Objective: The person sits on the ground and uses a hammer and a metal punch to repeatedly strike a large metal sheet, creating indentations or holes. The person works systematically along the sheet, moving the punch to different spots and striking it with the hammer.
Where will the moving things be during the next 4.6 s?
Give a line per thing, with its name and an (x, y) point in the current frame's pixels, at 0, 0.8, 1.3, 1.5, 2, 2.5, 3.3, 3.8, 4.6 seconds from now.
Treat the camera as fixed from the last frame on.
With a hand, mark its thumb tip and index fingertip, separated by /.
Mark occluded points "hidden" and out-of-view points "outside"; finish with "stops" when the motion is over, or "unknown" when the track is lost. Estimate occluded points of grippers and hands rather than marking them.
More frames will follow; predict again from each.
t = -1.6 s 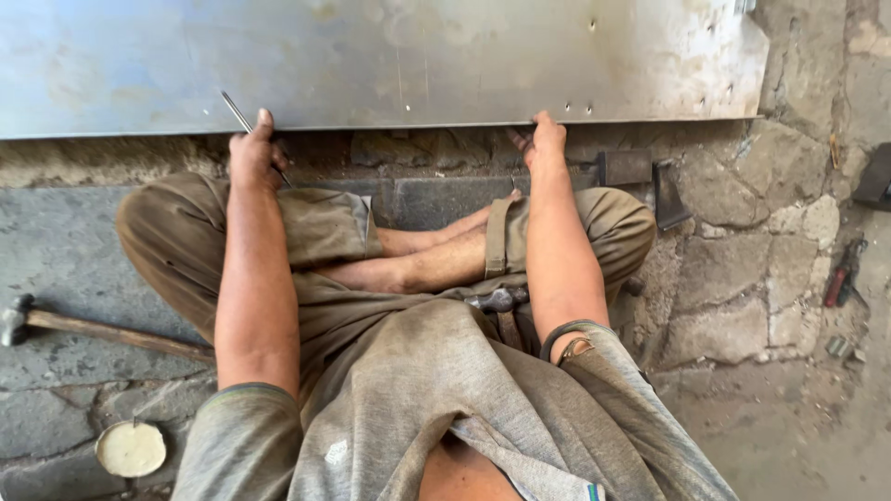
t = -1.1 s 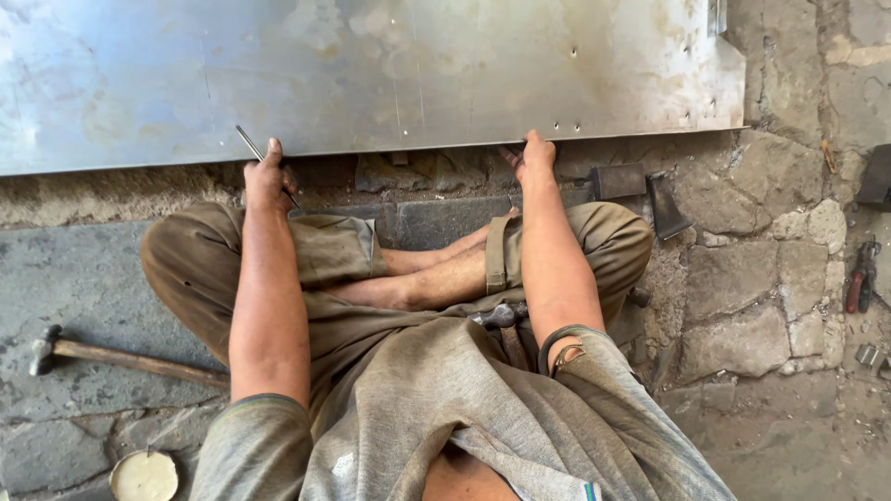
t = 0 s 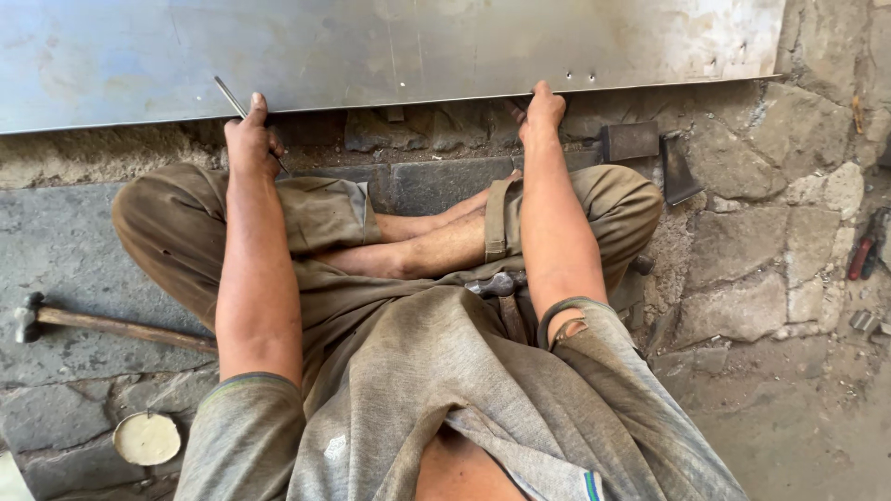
thin metal punch: (249, 121) (374, 49) (380, 48) (386, 48) (416, 65) (408, 75) outside outside outside
ball-peen hammer with thick wooden handle: (511, 317) (545, 325) (548, 207) (512, 184) (516, 106) (485, 126) (524, 96) outside outside
left hand: (257, 72)/(264, 103) (387, 39)/(370, 31) (398, 41)/(383, 36) (413, 62)/(395, 53) (420, 77)/(408, 66) (418, 80)/(406, 70) outside outside outside
right hand: (538, 57)/(527, 57) (543, 370)/(556, 347) (527, 261)/(526, 257) (499, 232)/(502, 232) (524, 157)/(519, 156) (503, 168)/(497, 182) (534, 142)/(513, 164) (557, 50)/(531, 75) (516, 9)/(507, 25)

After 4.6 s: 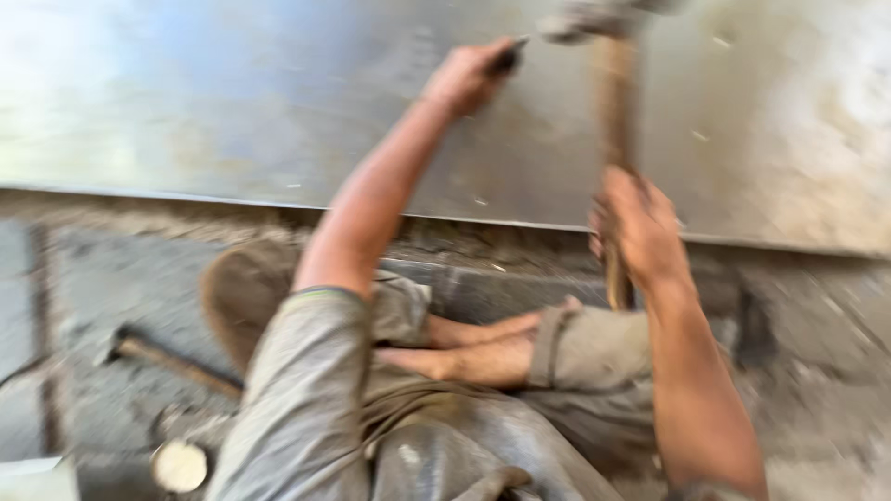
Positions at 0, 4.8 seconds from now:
ball-peen hammer with thick wooden handle: (617, 132) (603, 361)
left hand: (506, 67)/(515, 44) outside
right hand: (617, 178)/(603, 183) (633, 373)/(606, 390)

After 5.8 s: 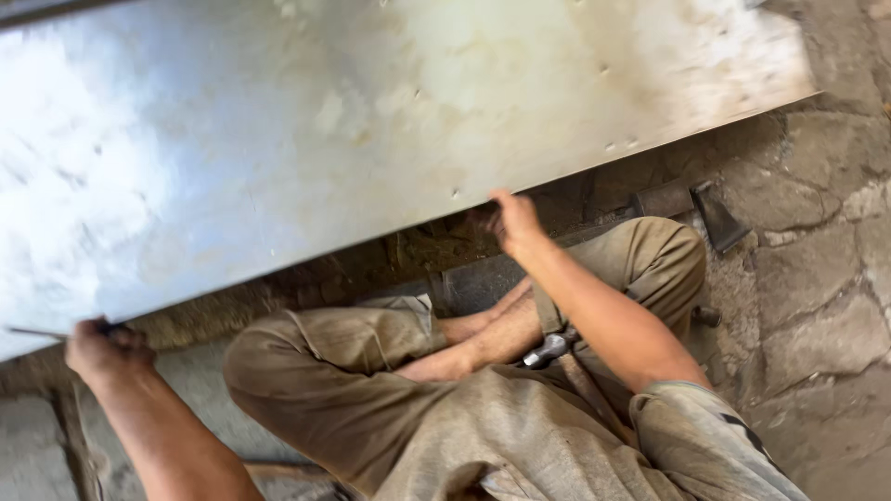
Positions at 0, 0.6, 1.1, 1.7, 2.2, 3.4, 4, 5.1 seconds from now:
large metal sheet: (376, 111) (434, 108) outside (313, 6) (418, 88) (466, 172) (474, 177) (488, 204)
thin metal punch: (77, 335) (213, 192) (221, 155) (230, 103) (268, 179) (294, 252) (293, 255) (391, 186)
flat rusty metal bar: hidden hidden (151, 123) (327, 177) (438, 212) (446, 238) stops
left hand: (89, 313)/(100, 316) (249, 170)/(226, 183) (237, 50)/(220, 71) (266, 72)/(255, 106) (298, 160)/(283, 170) (312, 241)/(313, 248) (308, 245)/(311, 248) (414, 188)/(402, 183)
right hand: (491, 188)/(484, 190) (678, 60)/(654, 77) (242, 140)/(258, 106) (303, 179)/(318, 140) (410, 187)/(418, 143) (548, 180)/(545, 170) (547, 186)/(544, 180) (609, 431)/(627, 407)

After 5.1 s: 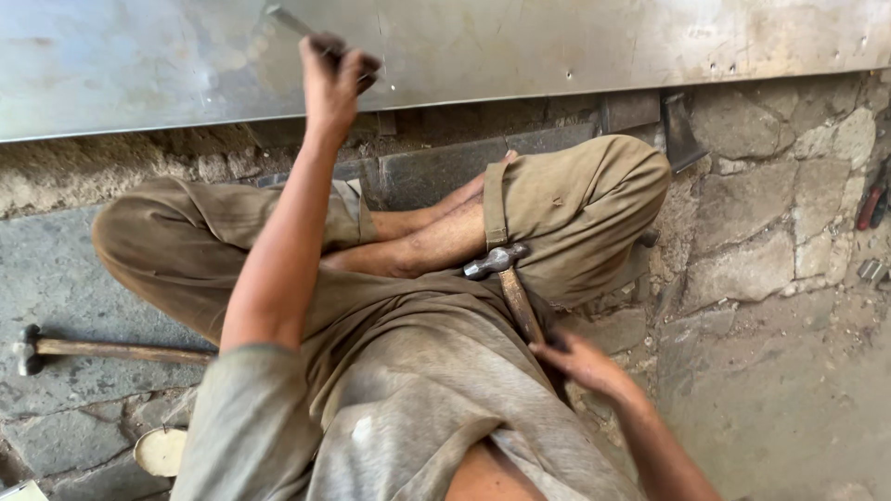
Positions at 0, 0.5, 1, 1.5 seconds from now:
thin metal punch: (323, 45) (365, 47) (395, 48) (399, 76)
ball-peen hammer with thick wooden handle: (523, 312) (614, 227) (520, 179) (488, 181)
left hand: (351, 52)/(337, 44) (376, 43)/(366, 36) (407, 67)/(391, 57) (409, 81)/(400, 67)
right hand: (533, 338)/(553, 319) (570, 287)/(570, 270) (515, 218)/(512, 206) (505, 198)/(507, 193)

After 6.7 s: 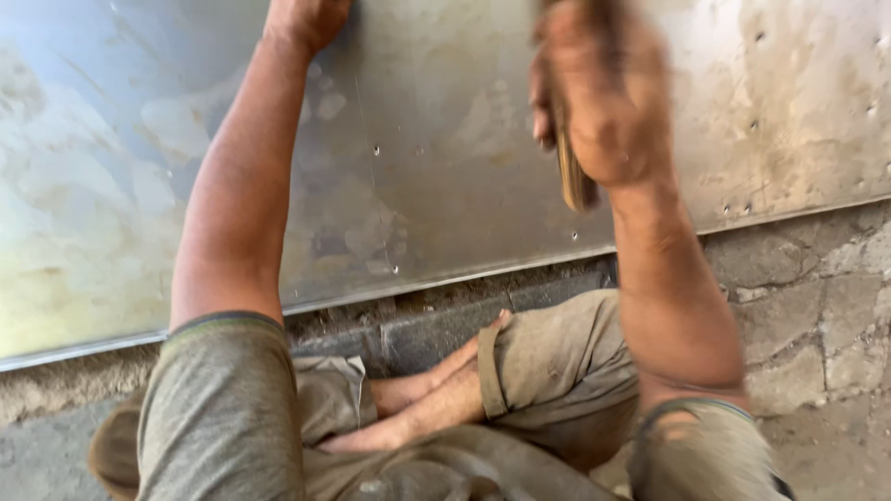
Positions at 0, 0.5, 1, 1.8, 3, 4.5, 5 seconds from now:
large metal sheet: (418, 125) (418, 125) (418, 125) (396, 131) (378, 99) (404, 177) (431, 199)
thin metal punch: hidden hidden (307, 3) hidden (85, 217) (217, 281) (365, 177)
ball-peen hammer with thick wooden handle: (568, 97) (504, 56) (554, 447) (523, 464) (523, 464) (523, 464) (547, 482)
flat rusty metal bar: (387, 306) (387, 306) (387, 306) hidden (362, 220) hidden hidden
right hand: outside/(509, 25) (470, 32)/(479, 56) (553, 454)/(562, 449) (481, 226)/(480, 209) (350, 221)/(387, 175) (547, 200)/(548, 195) outside/(563, 470)

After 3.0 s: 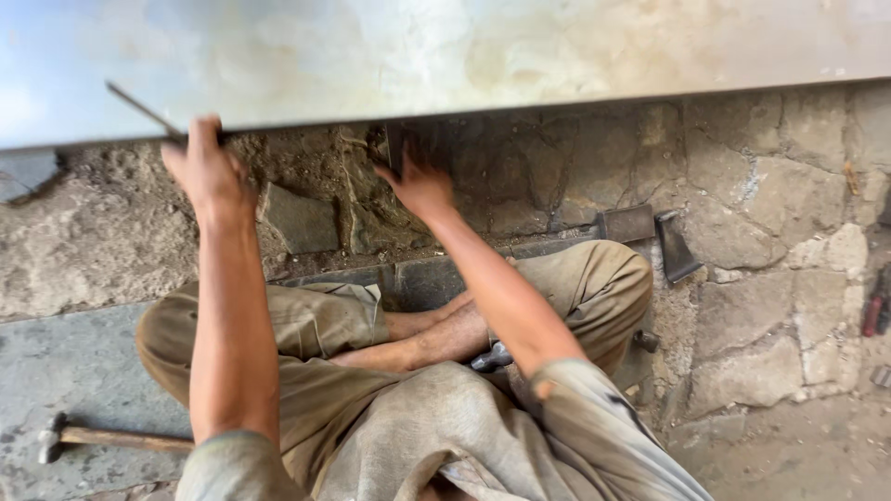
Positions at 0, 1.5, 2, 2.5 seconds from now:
large metal sheet: (418, 56) (430, 128) (450, 153) (450, 153)
thin metal punch: (167, 128) (253, 217) (394, 136) (400, 144)
ball-peen hammer with thick wooden handle: (518, 387) (518, 387) (541, 422) (583, 303)
left hand: (214, 123)/(202, 128) (267, 203)/(278, 209) (395, 126)/(376, 115) (408, 133)/(399, 130)
right hand: (379, 168)/(413, 138) (549, 159)/(549, 164) (545, 453)/(555, 431) (552, 342)/(557, 328)

